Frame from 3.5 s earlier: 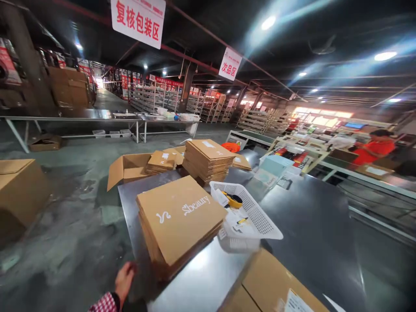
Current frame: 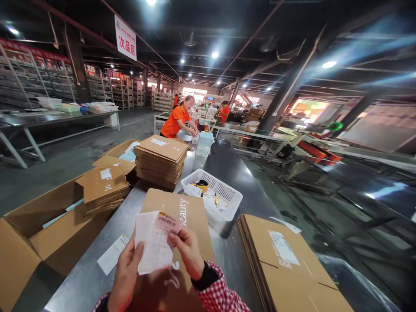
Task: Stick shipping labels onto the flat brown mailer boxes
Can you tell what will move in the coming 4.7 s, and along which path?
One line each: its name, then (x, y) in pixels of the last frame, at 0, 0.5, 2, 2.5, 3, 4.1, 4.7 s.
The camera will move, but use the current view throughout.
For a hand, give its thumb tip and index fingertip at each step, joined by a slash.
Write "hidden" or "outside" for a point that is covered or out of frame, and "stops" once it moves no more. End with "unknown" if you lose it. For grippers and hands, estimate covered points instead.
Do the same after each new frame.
folded strip of shipping labels: (148, 244) (130, 288) stops
white printed paper slip: (162, 236) (140, 236) (177, 227) (165, 236) (152, 246) (171, 230) (189, 190)
left hand: (143, 241)/(146, 231) (114, 261)/(114, 236) unknown
right hand: (169, 233)/(165, 230) (143, 226)/(140, 227) (196, 221)/(192, 224) unknown

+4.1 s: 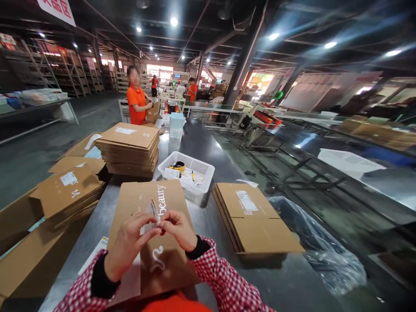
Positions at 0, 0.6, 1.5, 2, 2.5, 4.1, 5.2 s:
folded strip of shipping labels: (129, 282) (129, 282) (129, 282) (129, 270) (120, 292) outside (127, 292)
white printed paper slip: (153, 218) (168, 174) (176, 176) (175, 173) stops
left hand: (155, 223)/(155, 219) (175, 180)/(177, 182) (124, 216)/(127, 214) (107, 302)/(120, 280) outside/(99, 299) outside unknown
right hand: (158, 224)/(160, 226) (181, 177)/(181, 178) (179, 184)/(180, 183) (146, 291)/(139, 243) outside/(117, 270) outside (127, 275)/(129, 282)

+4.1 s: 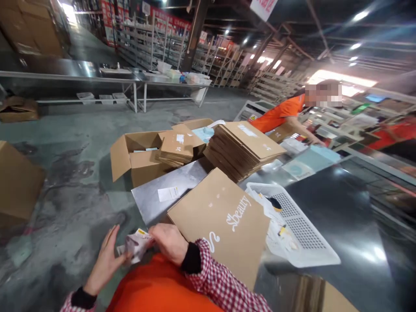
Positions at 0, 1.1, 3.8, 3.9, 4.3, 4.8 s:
flat brown mailer box: (222, 224) (222, 224) hidden hidden outside outside
folded strip of shipping labels: (136, 245) (193, 234) hidden hidden hidden outside
right hand: (151, 238)/(148, 238) (209, 226)/(202, 230) unknown

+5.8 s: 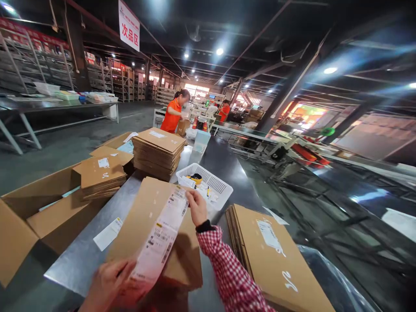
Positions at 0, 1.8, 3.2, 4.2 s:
flat brown mailer box: (158, 229) (274, 258) (261, 243) (261, 243)
folded strip of shipping labels: (155, 250) (161, 285) (142, 255) (141, 274)
white shipping label: (174, 208) (266, 237) (254, 225) (254, 225)
left hand: (135, 265)/(137, 269) (158, 259)/(155, 250) (146, 240)/(140, 231) (135, 259)/(140, 257)
right hand: (183, 196)/(181, 197) (290, 238)/(291, 239) (150, 243)/(150, 237) (166, 202)/(172, 188)

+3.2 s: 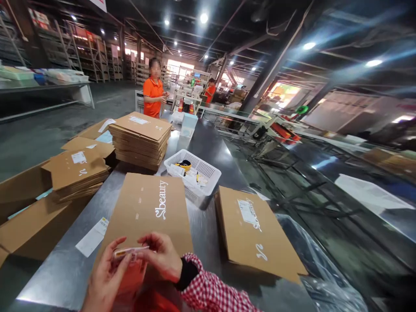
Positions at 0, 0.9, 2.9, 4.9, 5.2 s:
folded strip of shipping labels: (129, 269) (132, 283) (171, 298) (139, 284) (136, 285)
white shipping label: hidden (157, 199) (252, 213) stops
left hand: (131, 251)/(125, 238) (123, 269)/(129, 264) (153, 282)/(138, 258) (127, 270)/(133, 265) (116, 268)/(122, 264)
right hand: (136, 255)/(137, 244) (154, 197)/(160, 181) outside (155, 199)/(160, 182) (160, 194)/(163, 185)

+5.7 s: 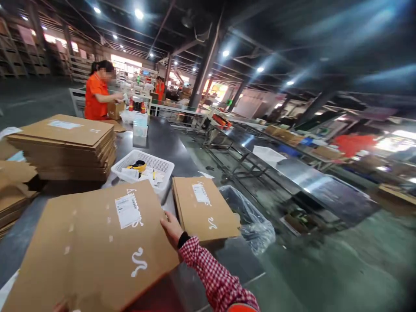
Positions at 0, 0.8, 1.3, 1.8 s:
flat brown mailer box: (146, 229) (203, 210) stops
white shipping label: (143, 205) (196, 196) stops

